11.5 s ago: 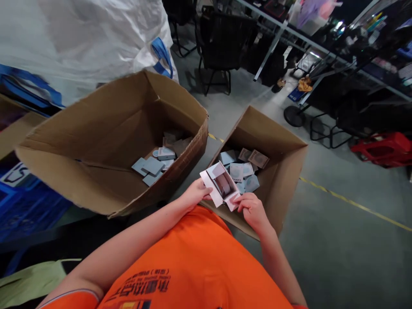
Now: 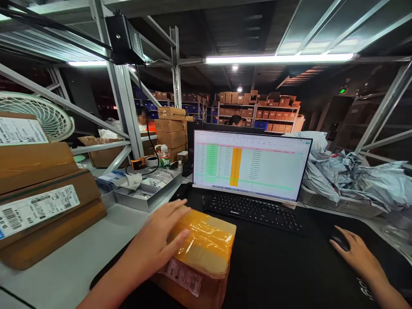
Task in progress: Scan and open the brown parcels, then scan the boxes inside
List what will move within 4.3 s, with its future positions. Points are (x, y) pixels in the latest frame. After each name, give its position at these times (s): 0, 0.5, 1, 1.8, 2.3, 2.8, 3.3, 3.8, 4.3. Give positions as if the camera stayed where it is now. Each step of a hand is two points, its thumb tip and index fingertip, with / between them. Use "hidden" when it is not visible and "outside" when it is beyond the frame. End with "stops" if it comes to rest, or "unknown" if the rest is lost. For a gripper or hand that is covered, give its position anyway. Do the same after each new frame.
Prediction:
brown parcel with yellow tape: (196, 253) (193, 251) (196, 249) (192, 248) (191, 251) (188, 253) (196, 251) (194, 253) (197, 251)
black utility knife: hidden hidden hidden (246, 231) (177, 209) (213, 230) (262, 239) (206, 227) (243, 242)
left hand: (185, 231)/(190, 211) (185, 262)/(190, 227) (176, 249)/(181, 222) (163, 248)/(172, 238) (163, 247)/(168, 250) (168, 241)/(165, 254) (185, 236)/(184, 228) (181, 242)/(183, 232) (190, 245)/(182, 236)
right hand: (331, 238)/(333, 227) (334, 242)/(331, 233) (335, 241)/(334, 231) (250, 234)/(245, 229) (191, 210)/(181, 206) (224, 228)/(213, 232) (274, 240)/(256, 235) (223, 224)/(209, 222) (264, 243)/(248, 241)

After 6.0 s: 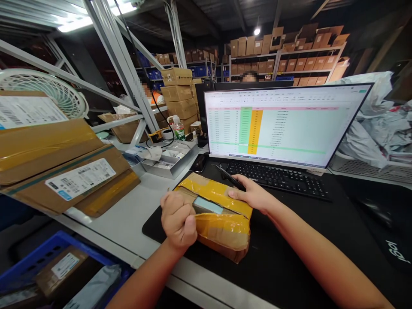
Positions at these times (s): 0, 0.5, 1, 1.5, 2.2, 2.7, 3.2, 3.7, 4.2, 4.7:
brown parcel with yellow tape: (214, 215) (210, 214) (209, 222) (208, 219) (207, 221) (188, 204) (201, 201) (200, 202) (200, 202) (195, 202)
black utility knife: (230, 179) (240, 172) (242, 173) (278, 217) (275, 211) (292, 181) (198, 269) (236, 209) (200, 244) (214, 231)
left hand: (189, 213)/(190, 223) (197, 240)/(198, 224) (207, 212)/(195, 218) (219, 207)/(224, 180) (223, 193)/(225, 184) (185, 170)/(179, 158) (177, 185)/(174, 195) (165, 187)/(159, 175) (171, 184)/(163, 170) (159, 199)/(160, 182)
right hand: (228, 193)/(227, 182) (231, 188)/(232, 178) (233, 183)/(233, 177) (285, 217)/(273, 203) (282, 207)/(276, 197) (303, 186)/(295, 177) (228, 256)/(222, 238) (254, 207)/(252, 198) (224, 238)/(220, 223) (235, 228)/(232, 216)

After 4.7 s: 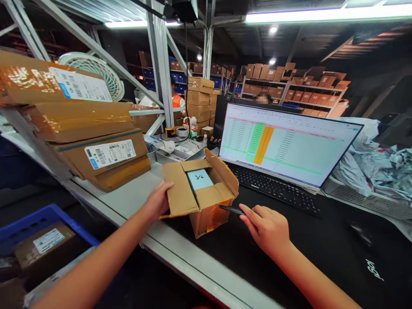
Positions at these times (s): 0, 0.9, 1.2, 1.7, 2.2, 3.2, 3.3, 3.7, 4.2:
brown parcel with yellow tape: (203, 195) (190, 193) (196, 198) (201, 201) (203, 218) (154, 174) (163, 169) stops
black utility knife: (232, 209) (353, 223) (347, 223) (338, 225) stops
light blue product box: (200, 179) (200, 179) (200, 179) (200, 179) (201, 191) (305, 176) (305, 198) (298, 245) (239, 179)
left hand: (181, 181)/(178, 170) (187, 158)/(188, 150) (187, 156)/(188, 157) (185, 165)/(181, 170) (176, 168)/(178, 174) (150, 158)/(144, 145) (167, 169)/(163, 152) (269, 256)/(271, 228) (242, 191)/(234, 189)
right hand: (244, 215)/(241, 206) (329, 214)/(338, 214) (273, 196)/(265, 190) (224, 190)/(230, 204) (206, 219)/(210, 180) (352, 175)/(346, 164) (341, 195)/(340, 177) (320, 243)/(314, 200) outside

